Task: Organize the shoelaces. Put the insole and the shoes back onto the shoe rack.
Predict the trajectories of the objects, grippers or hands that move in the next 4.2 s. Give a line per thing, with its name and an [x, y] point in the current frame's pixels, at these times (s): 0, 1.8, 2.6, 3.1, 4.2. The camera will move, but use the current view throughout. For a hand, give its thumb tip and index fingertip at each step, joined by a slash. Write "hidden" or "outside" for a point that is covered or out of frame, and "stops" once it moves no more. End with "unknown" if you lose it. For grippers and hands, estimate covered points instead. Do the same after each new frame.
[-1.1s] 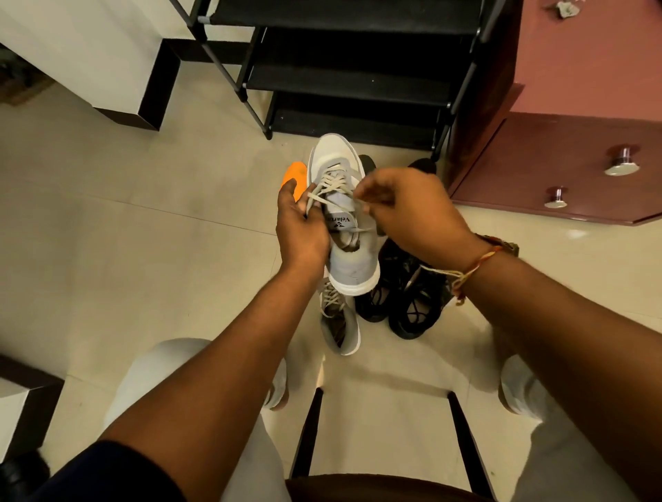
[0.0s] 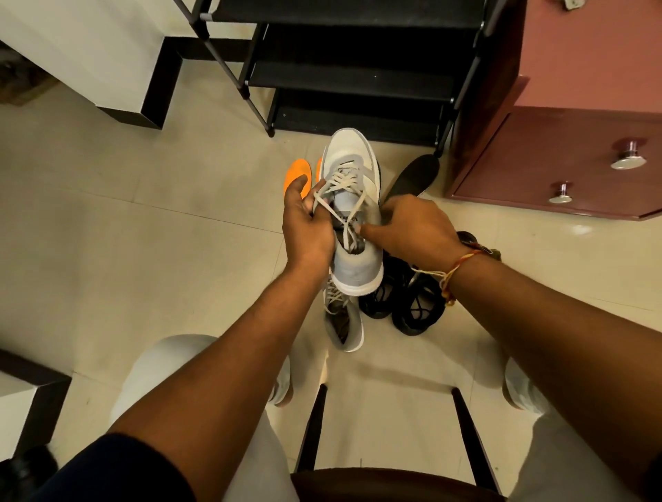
white and grey sneaker: [351, 210] [298, 299] [303, 278] stops
white and grey sneaker: [343, 317] [337, 292] [336, 282] stops
dark green insole: [347, 207] [347, 207] [347, 207] [360, 187] [344, 132]
dark green insole: [414, 177] [414, 177] [414, 177] [366, 184] [368, 78]
left hand: [325, 200]/[307, 179] [295, 327]/[293, 326] [353, 229]/[352, 239] [367, 227]/[350, 223] [343, 195]/[348, 183]
right hand: [354, 225]/[380, 219] [342, 326]/[356, 327] [371, 221]/[377, 228] [375, 217]/[398, 211] [387, 181]/[382, 177]

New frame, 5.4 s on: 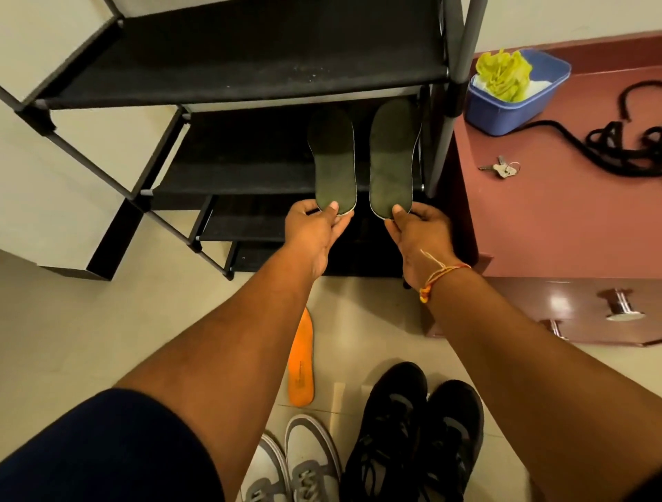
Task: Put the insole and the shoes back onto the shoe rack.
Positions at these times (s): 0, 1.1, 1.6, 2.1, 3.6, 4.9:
orange insole: [258, 354] [258, 354] [257, 351] [261, 347] [172, 236] [195, 161]
orange insole: [301, 360] [301, 360] [293, 347] [295, 339] [227, 227] [257, 164]
left hand: [336, 207]/[333, 204] [296, 270]/[303, 275] [263, 398]/[249, 408] [261, 398]/[253, 402] [165, 321]/[156, 304] [234, 267]/[235, 272]
right hand: [394, 210]/[396, 206] [359, 272]/[353, 275] [299, 384]/[315, 386] [297, 390]/[312, 384] [260, 296]/[263, 289] [267, 244]/[274, 247]

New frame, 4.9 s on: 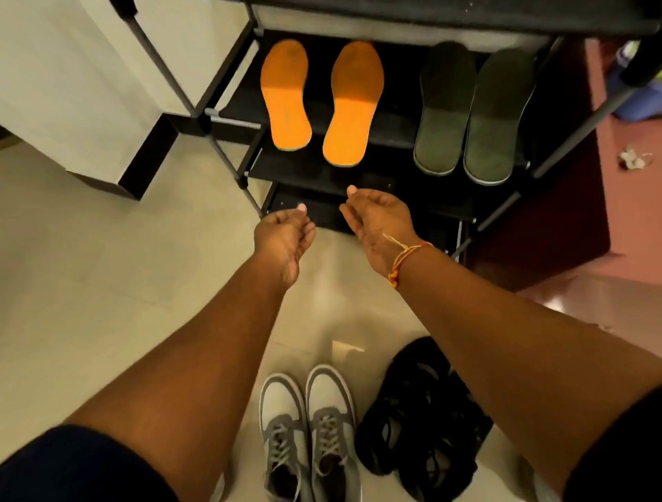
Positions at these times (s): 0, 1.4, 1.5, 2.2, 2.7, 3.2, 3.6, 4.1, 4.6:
black sports shoe: [398, 404] [414, 397] [414, 397] [390, 429] [373, 301] outside outside outside outside
black sports shoe: [447, 435] [460, 421] [459, 421] [470, 405] [612, 296] outside outside outside outside
left hand: [305, 210]/[305, 215] [387, 444]/[368, 440] [389, 440]/[367, 434] [410, 490]/[356, 482] outside outside outside outside outside
right hand: [349, 192]/[350, 196] [440, 479]/[447, 485] [443, 477]/[446, 483] [481, 491]/[497, 477] outside outside outside outside outside

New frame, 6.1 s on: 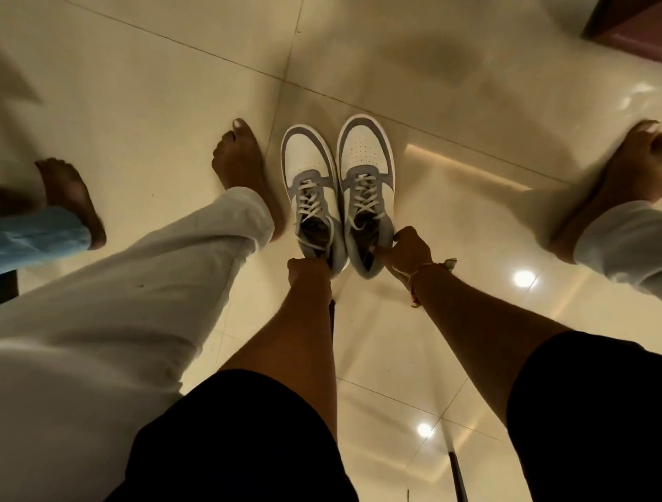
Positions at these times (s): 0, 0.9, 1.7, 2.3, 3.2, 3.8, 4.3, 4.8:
white and grey sneaker: [311, 197] [348, 105] hidden hidden hidden hidden hidden hidden
white and grey sneaker: [366, 195] [491, 156] hidden hidden hidden hidden hidden hidden
left hand: [322, 257]/[316, 260] [395, 235]/[345, 228] unknown
right hand: [371, 247]/[395, 241] [501, 273]/[496, 221] unknown

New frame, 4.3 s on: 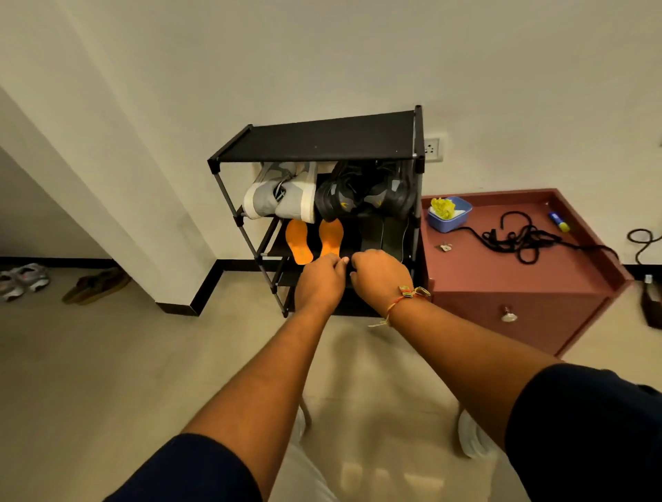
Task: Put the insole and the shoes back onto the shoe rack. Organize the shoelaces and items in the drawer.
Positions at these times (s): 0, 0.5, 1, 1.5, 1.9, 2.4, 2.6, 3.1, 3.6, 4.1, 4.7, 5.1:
red cabinet drawer: [509, 311] [509, 311] [509, 311] [509, 311] [504, 312] [516, 322] [519, 332] [526, 345] [539, 361] stops
left hand: [345, 257]/[343, 272] [427, 345]/[404, 317] [464, 329]/[445, 309] [479, 337]/[463, 317] [481, 335]/[465, 311] [466, 339]/[464, 328] [471, 357]/[466, 354] [479, 393]/[479, 392] [502, 340]/[498, 343] [528, 272]/[527, 253] [521, 274]/[520, 275] [515, 227]/[522, 227]
right hand: [356, 271]/[357, 269] [427, 335]/[446, 322] [465, 318]/[481, 318] [484, 326]/[499, 321] [497, 325]/[502, 311] [514, 371]/[521, 358] [536, 363]/[542, 367] [552, 396]/[538, 394] [527, 332]/[531, 327] [552, 286]/[559, 281] [550, 287]/[550, 294] [547, 285]/[546, 292]

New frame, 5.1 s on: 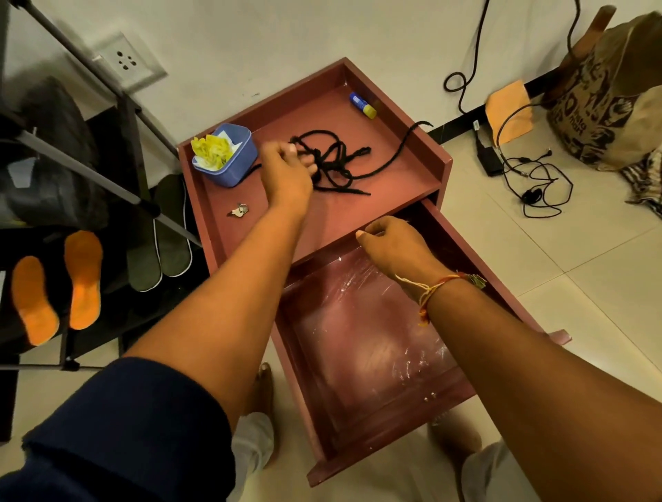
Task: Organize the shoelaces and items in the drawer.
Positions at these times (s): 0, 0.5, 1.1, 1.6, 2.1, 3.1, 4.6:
black shoelace: [329, 160] [289, 101] [318, 203] [316, 210] [383, 222] [326, 275] [324, 287]
left hand: [288, 153]/[294, 150] [210, 45]/[215, 44] [292, 171]/[298, 167] [276, 206]/[279, 213] [273, 267]/[280, 283] [286, 222]/[290, 213] [290, 252]/[304, 246]
right hand: [357, 228]/[363, 232] [355, 223]/[362, 221] [326, 217]/[326, 226] [344, 202]/[333, 204] [387, 173]/[375, 184] [322, 263]/[328, 292] [326, 253]/[325, 267]

